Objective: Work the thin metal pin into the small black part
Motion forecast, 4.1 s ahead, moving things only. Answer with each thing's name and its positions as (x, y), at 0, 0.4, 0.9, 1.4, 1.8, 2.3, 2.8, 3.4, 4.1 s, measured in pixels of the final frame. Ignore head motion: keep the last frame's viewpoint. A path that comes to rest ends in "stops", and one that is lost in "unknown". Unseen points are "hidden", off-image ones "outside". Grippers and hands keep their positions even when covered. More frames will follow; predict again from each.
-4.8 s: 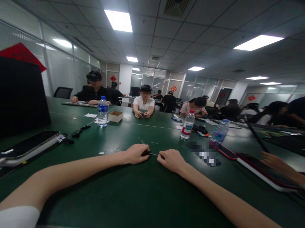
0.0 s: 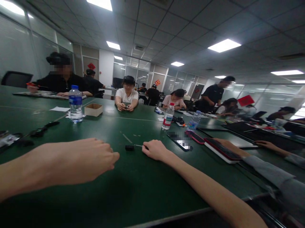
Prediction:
thin metal pin tool: (142, 146) (141, 147) (139, 147) (138, 147) (137, 149) stops

